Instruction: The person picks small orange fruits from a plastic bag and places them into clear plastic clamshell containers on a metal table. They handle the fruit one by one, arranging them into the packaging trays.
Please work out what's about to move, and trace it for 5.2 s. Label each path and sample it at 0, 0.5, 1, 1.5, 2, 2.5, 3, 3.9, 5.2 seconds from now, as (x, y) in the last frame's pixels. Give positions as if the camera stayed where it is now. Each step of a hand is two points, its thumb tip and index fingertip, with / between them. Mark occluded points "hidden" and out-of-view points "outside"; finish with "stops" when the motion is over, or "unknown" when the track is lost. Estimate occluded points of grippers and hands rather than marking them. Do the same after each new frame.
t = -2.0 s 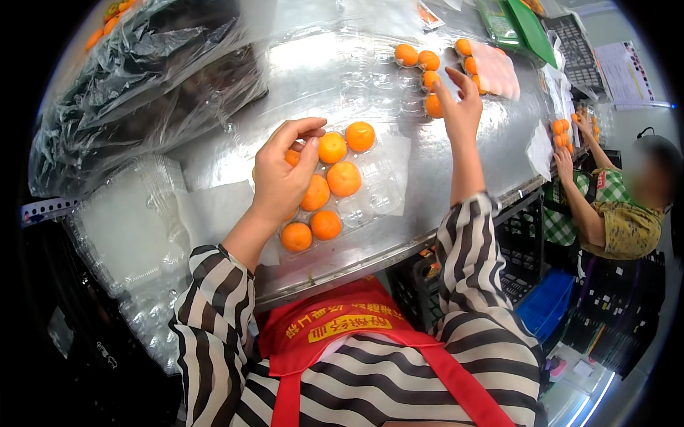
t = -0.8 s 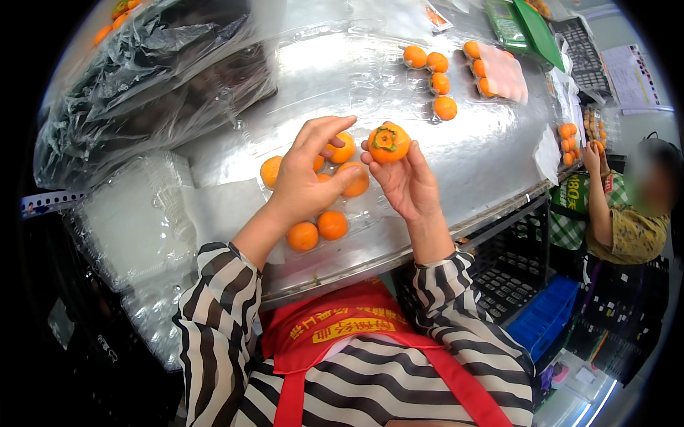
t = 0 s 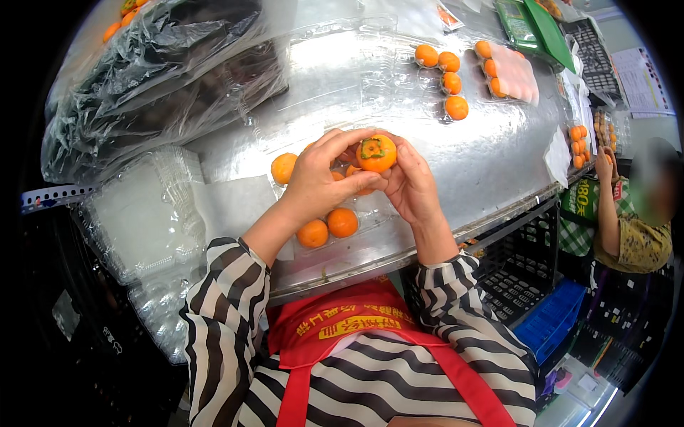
orange persimmon: (376, 153) (376, 152) (368, 159) (371, 154) (443, 108) (434, 77) stops
orange persimmon: (355, 147) (355, 147) (355, 147) (355, 147) (355, 147) (355, 147) (346, 146) (345, 149) (345, 137)
left hand: (373, 177)/(374, 134) (376, 178)/(377, 132) (361, 160)/(366, 136) (364, 166)/(368, 137) (344, 146)/(348, 133) (333, 136)/(339, 127) (322, 127)/(327, 113) (325, 128)/(330, 114) (359, 154)/(340, 120)
right hand: (403, 141)/(375, 132) (400, 150)/(381, 130) (383, 167)/(375, 141) (380, 171)/(380, 135) (436, 120)/(451, 98) (433, 85)/(437, 65) (352, 157)/(348, 136) (362, 157)/(351, 138) (375, 138)/(355, 118)

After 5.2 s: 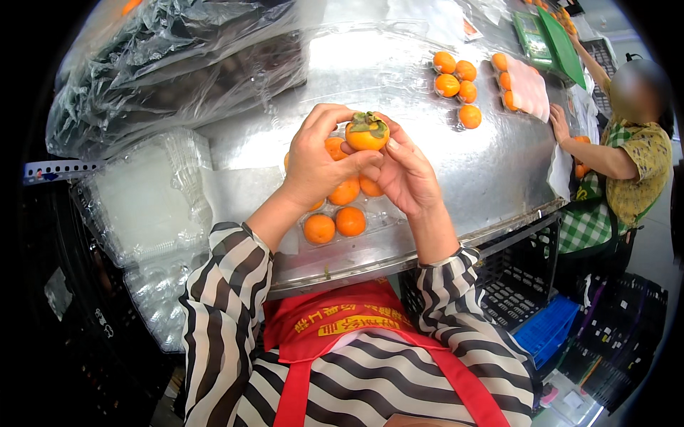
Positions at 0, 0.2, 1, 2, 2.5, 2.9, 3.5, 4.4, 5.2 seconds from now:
orange persimmon: (367, 132) (372, 132) (374, 131) (458, 113) (452, 113) stops
orange persimmon: (370, 185) (370, 185) (370, 185) (370, 185) (370, 185) (375, 185) (412, 155) (401, 151) (384, 143)
left hand: (375, 151)/(359, 116) (373, 147)/(362, 114) (358, 131)/(364, 112) (350, 127)/(354, 113) (348, 128)/(353, 117) (352, 129)/(357, 118) (363, 144)/(366, 125) (380, 165)/(382, 127) (374, 146)/(379, 133)
right hand: (392, 137)/(373, 116) (398, 134)/(378, 116) (391, 140)/(391, 117) (454, 126)/(466, 99) (435, 146)/(443, 116) (387, 200)/(370, 170) (423, 175)/(422, 128) (436, 146)/(393, 144) (415, 149)/(405, 142)

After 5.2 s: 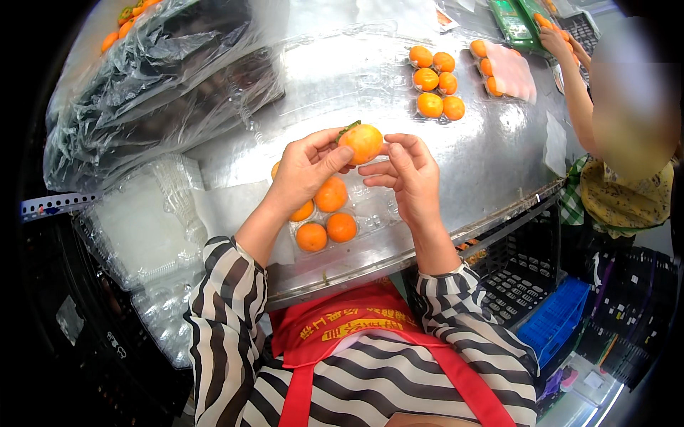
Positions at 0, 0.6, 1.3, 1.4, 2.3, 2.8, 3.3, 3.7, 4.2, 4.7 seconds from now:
orange persimmon: (360, 143) (451, 158) (460, 167) stops
orange persimmon: (330, 194) (330, 194) (330, 194) (330, 194) (328, 198) (364, 151) (361, 146) (358, 146) (357, 147) (347, 145)
left hand: (349, 147)/(355, 134) (326, 131)/(333, 116) (314, 127)/(319, 112) (315, 127)/(320, 111) (310, 129)/(314, 115) (357, 177)/(360, 129) (355, 171)/(357, 124) (350, 150)/(356, 127) (340, 139)/(351, 128) (324, 128)/(349, 131)
right hand: (391, 145)/(382, 140) (445, 152)/(453, 133) (427, 168)/(433, 140) (373, 202)/(366, 176) (333, 204)/(319, 186) (387, 142)/(371, 131) (378, 153)/(374, 128) (363, 168)/(370, 126) (363, 162)/(368, 125) (362, 165)/(366, 133)

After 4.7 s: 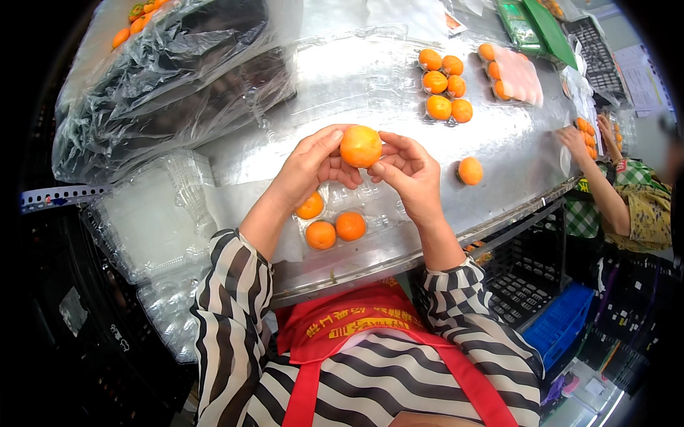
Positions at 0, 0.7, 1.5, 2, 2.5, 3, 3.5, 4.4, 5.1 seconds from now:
orange persimmon: (360, 146) (367, 162) (454, 154) (502, 160) (487, 171) stops
orange persimmon: (335, 162) (335, 162) (335, 162) (335, 162) (335, 162) (379, 173) (421, 201) (425, 212) (413, 204)
left hand: (337, 129)/(362, 132) (350, 131)/(364, 163) (284, 176)/(287, 158) (301, 186)/(298, 159) (322, 174)/(334, 142) (369, 182)/(348, 124) (384, 179)/(396, 165) (410, 225)/(415, 172) (378, 176)/(395, 182)
right hand: (374, 166)/(379, 135) (370, 182)/(370, 133) (464, 150)/(454, 126) (494, 160)/(506, 140) (479, 177)/(487, 146) (511, 170)/(513, 157) (435, 217)/(432, 155) (442, 187)/(404, 162) (432, 203)/(430, 166)

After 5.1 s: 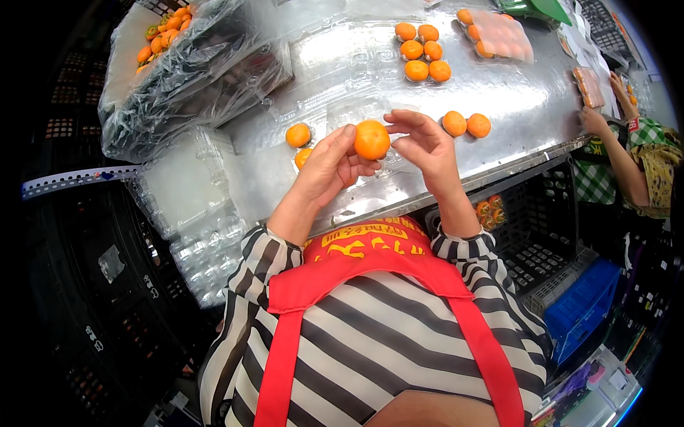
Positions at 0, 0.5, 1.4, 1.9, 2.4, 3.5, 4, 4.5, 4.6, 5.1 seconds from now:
orange persimmon: (371, 140) (372, 145) (426, 44) (389, 35) (380, 32) stops
orange persimmon: (351, 179) (351, 179) (351, 179) (351, 179) (351, 179) (340, 168) (343, 160) (350, 161) (348, 162) hidden
left hand: (347, 125)/(370, 132) (352, 126)/(368, 138) (303, 163)/(298, 145) (300, 163)/(293, 139) (311, 174)/(304, 157) (324, 166)/(339, 152) (341, 175)/(332, 144) (348, 182)/(337, 147) (349, 182)/(339, 148) (139, 96)/(119, 82)
right hand: (397, 142)/(394, 113) (375, 163)/(374, 123) (428, 49)/(434, 31) (387, 40)/(383, 22) (379, 118)/(373, 97) (340, 186)/(332, 140) (349, 176)/(343, 141) (354, 168)/(349, 147) (355, 166)/(347, 144) (341, 169)/(335, 146)

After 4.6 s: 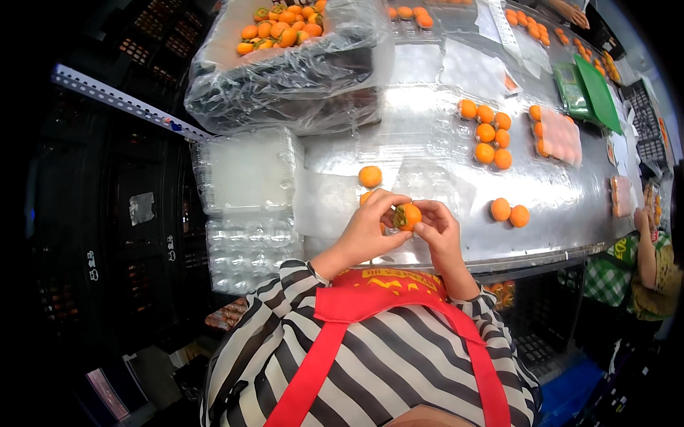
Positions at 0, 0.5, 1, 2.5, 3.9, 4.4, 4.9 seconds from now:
orange persimmon: (370, 176) (370, 176) (370, 176) (394, 187) (371, 221) (475, 179) (467, 126)
left hand: (408, 234)/(409, 202) (276, 78)/(259, 51) (365, 210)/(362, 189) (374, 181)/(392, 180) (355, 199)/(382, 205) (371, 217)/(372, 201) (369, 224)/(369, 199)
right hand: (417, 222)/(415, 201) (400, 220)/(402, 198) (382, 214)/(383, 194) (398, 205)/(404, 170) (368, 238)/(383, 202) (466, 190)/(486, 165) (467, 132)/(468, 117)

